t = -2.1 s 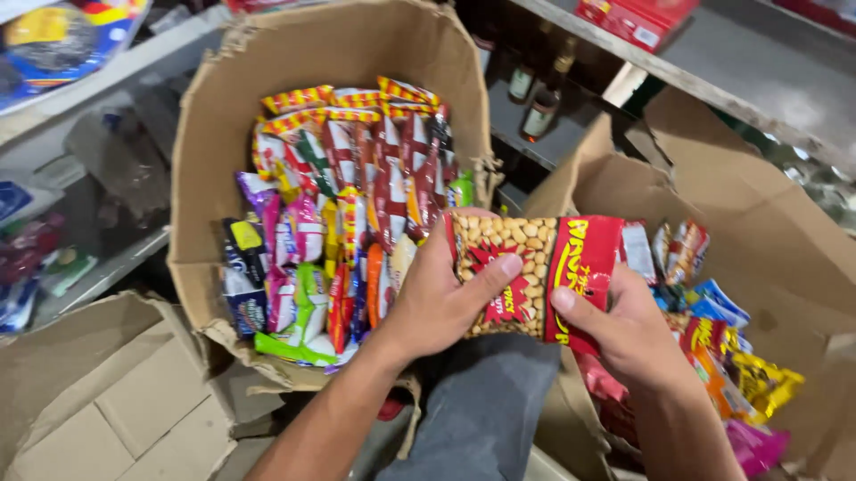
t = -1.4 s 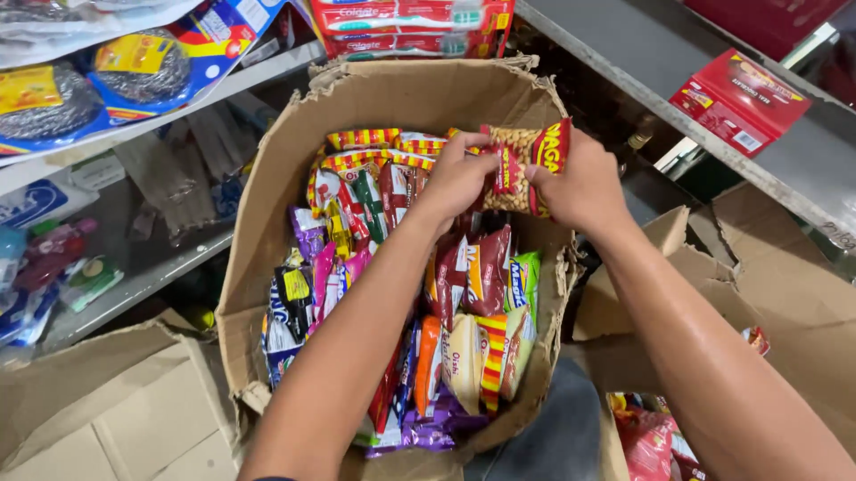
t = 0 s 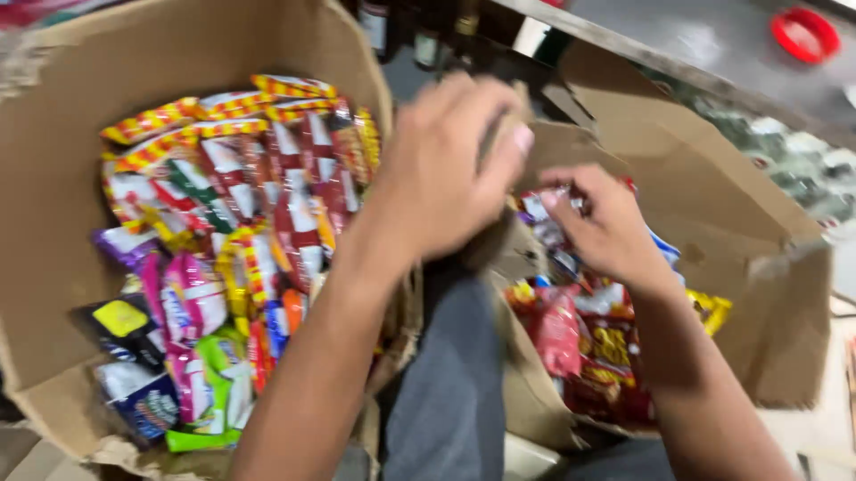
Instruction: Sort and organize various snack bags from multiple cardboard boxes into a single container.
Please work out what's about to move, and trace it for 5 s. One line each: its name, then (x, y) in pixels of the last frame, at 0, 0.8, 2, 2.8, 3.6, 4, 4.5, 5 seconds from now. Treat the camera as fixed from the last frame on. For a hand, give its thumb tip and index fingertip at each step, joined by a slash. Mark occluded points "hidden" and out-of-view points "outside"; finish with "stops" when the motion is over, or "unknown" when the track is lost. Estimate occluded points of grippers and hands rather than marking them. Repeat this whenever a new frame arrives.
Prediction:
dark red Nagaraya nuts bag: (605, 387) (613, 421) (544, 293) (355, 161) (371, 169) (353, 143) (355, 166) (355, 166)
left hand: (519, 131)/(504, 105) (598, 401)/(605, 396) (529, 300)/(492, 266) (324, 130)/(327, 133) (374, 164)/(350, 139) (363, 164)/(344, 162) (623, 328)/(613, 302) (592, 418)/(595, 412)
right hand: (549, 195)/(546, 176) (643, 413)/(627, 384) (561, 284)/(557, 251) (368, 175)/(386, 161) (417, 143)/(434, 155) (538, 231)/(531, 231) (627, 341)/(619, 336) (595, 439)/(590, 410)

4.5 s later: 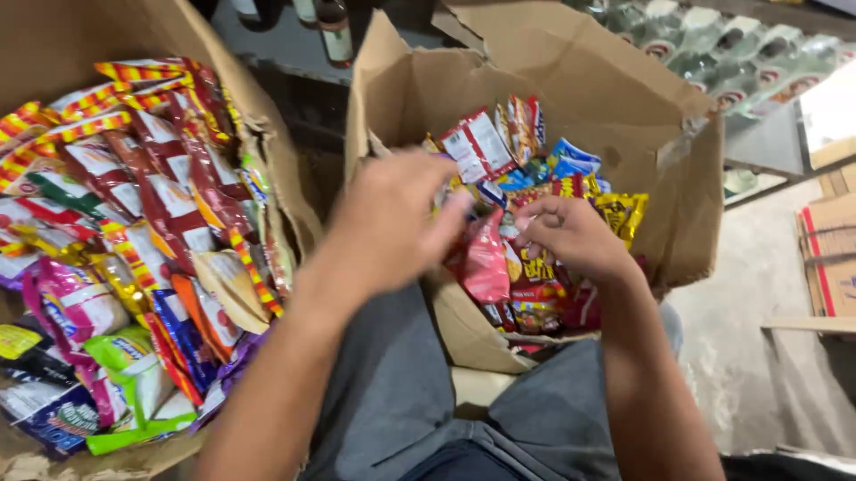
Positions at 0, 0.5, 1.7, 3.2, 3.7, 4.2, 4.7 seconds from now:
red Nagaraya hot & spicy bag: (551, 192) (551, 192) (572, 187) (383, 179) (267, 112) (254, 22) (275, 11)
left hand: (464, 197)/(453, 174) (517, 311)/(521, 305) (585, 192)/(582, 197) (280, 180)/(279, 162) (159, 102)/(190, 118) (244, 118)/(230, 113) (277, 121)/(259, 107)
right hand: (522, 227)/(517, 226) (532, 331)/(526, 308) (584, 187)/(593, 185) (355, 216)/(350, 163) (224, 138)/(224, 112) (226, 40)/(238, 7) (249, 26)/outside

